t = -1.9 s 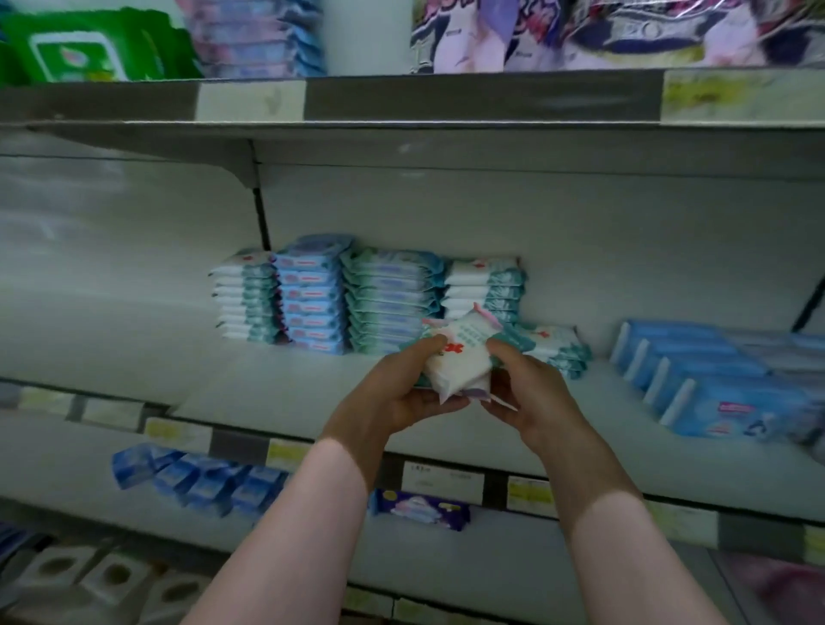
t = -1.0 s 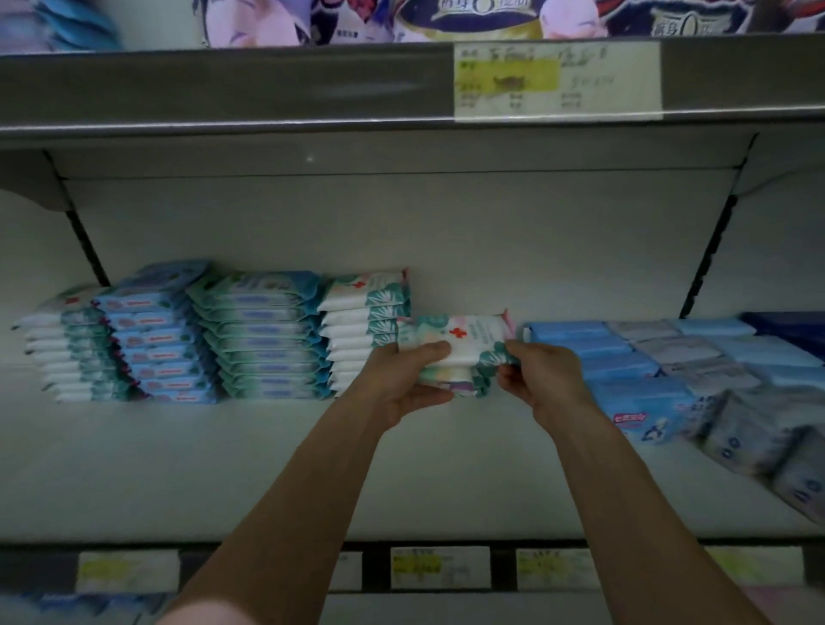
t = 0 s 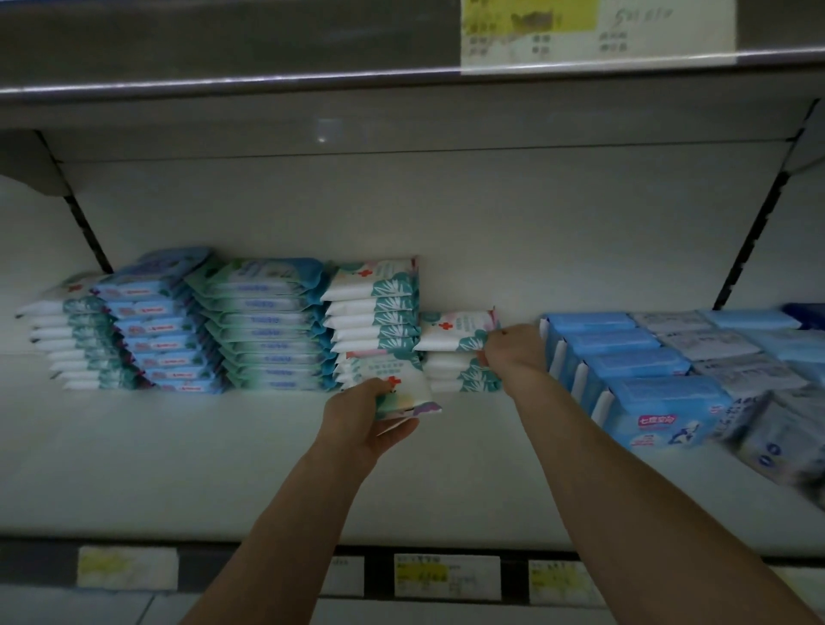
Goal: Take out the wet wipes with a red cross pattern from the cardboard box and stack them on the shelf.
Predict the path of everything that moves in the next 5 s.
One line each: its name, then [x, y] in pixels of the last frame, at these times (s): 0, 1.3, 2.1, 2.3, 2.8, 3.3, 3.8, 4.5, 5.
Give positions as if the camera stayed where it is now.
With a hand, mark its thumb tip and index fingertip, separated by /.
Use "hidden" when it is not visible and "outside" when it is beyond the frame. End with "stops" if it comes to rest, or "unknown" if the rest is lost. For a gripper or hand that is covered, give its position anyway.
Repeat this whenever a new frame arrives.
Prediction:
white and teal red-cross wet wipes pack: [458, 331] [477, 352] stops
white and teal red-cross wet wipes pack: [389, 384] [491, 326] [472, 323] [473, 323] [476, 323] [472, 325] [483, 325] [471, 325] [466, 329]
left hand: [401, 391]/[397, 384] [445, 336]/[442, 326] [436, 337]/[450, 319] [429, 339]/[447, 322] [433, 340]/[445, 319] [423, 345]/[436, 323] [434, 336]/[451, 324] [428, 328]/[441, 318] [433, 334]/[453, 320]
right hand: [488, 336]/[484, 349] [526, 336]/[527, 336] [494, 392]/[494, 389] [496, 386]/[492, 394] [506, 391]/[504, 394] [516, 334]/[511, 346] [528, 350]/[524, 356] [475, 332]/[487, 290] [486, 342]/[471, 316]

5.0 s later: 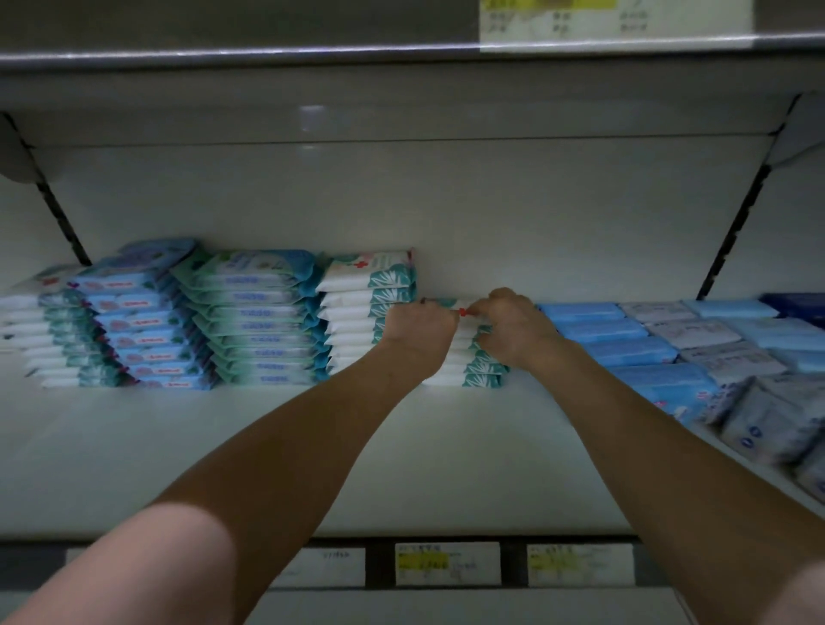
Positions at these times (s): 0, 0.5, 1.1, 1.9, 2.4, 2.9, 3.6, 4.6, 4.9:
left hand: [428, 326]/[448, 311] [335, 369]/[334, 344] outside unknown
right hand: [481, 333]/[466, 307] [369, 386]/[359, 358] outside unknown

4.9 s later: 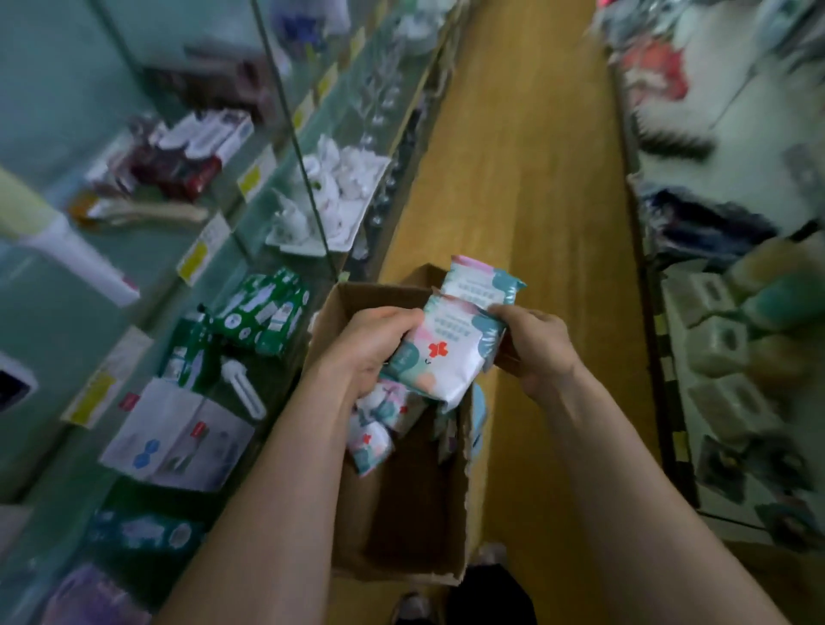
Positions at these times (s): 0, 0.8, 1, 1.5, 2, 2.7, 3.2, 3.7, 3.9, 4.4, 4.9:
white and teal red-cross wet wipes pack: [481, 287] outside hidden hidden hidden hidden hidden hidden hidden hidden hidden
left hand: [426, 319]/[429, 323] outside unknown
right hand: [486, 309]/[486, 312] outside unknown

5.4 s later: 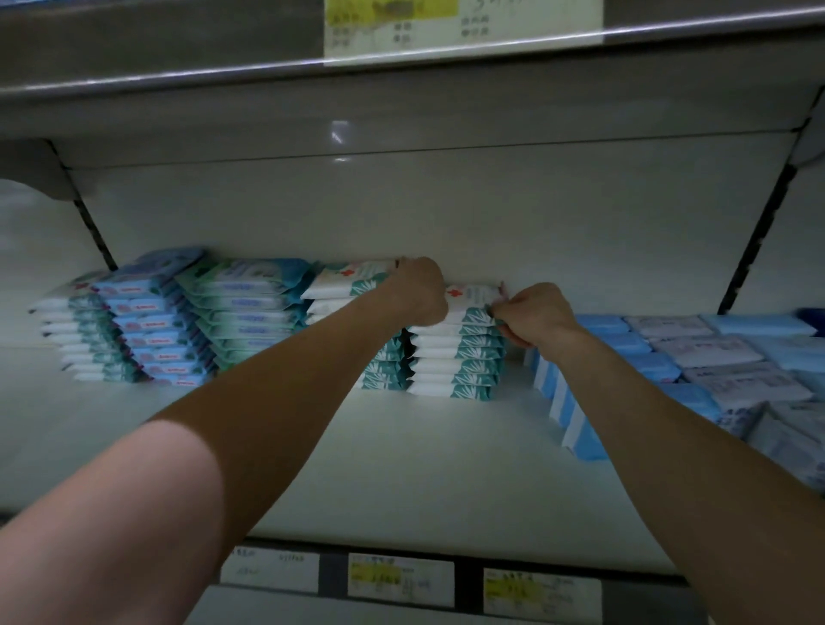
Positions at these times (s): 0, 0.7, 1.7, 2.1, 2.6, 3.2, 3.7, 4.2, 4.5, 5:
white and teal red-cross wet wipes pack: [462, 303] [461, 302] [448, 312] stops
left hand: [429, 303]/[428, 309] [441, 316]/[447, 297] [418, 318]/[432, 288] [275, 350]/[276, 318] outside unknown
right hand: [491, 307]/[505, 324] [479, 304]/[473, 331] [465, 309]/[440, 292] [313, 346]/[294, 329] outside unknown

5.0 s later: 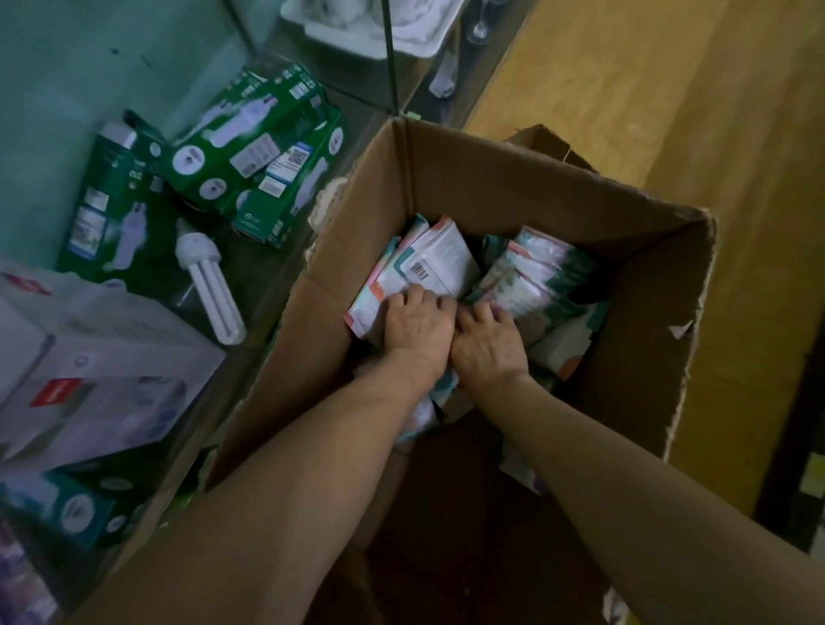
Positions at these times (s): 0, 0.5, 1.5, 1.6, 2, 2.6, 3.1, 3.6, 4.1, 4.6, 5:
left hand: [441, 316]/[441, 294] [422, 356]/[393, 338] unknown
right hand: [455, 369]/[448, 317] [474, 359]/[475, 340] unknown

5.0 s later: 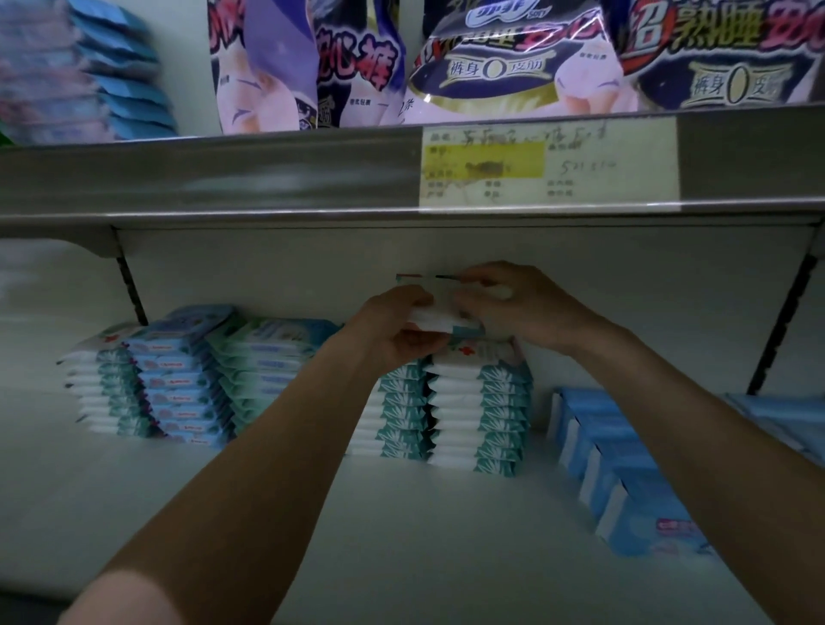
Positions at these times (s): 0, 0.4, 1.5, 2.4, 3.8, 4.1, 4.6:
white and teal red-cross wet wipes pack: [438, 304] [488, 285] [471, 349] [483, 353] [474, 364] hidden hidden
left hand: [434, 306]/[435, 306] [449, 292]/[444, 303] [448, 351]/[453, 345] [458, 359]/[466, 330] [195, 426]/[204, 393] outside unknown
right hand: [450, 291]/[451, 291] [514, 285]/[512, 277] [515, 353]/[511, 364] [497, 335]/[508, 319] [238, 416]/[228, 402] outside unknown

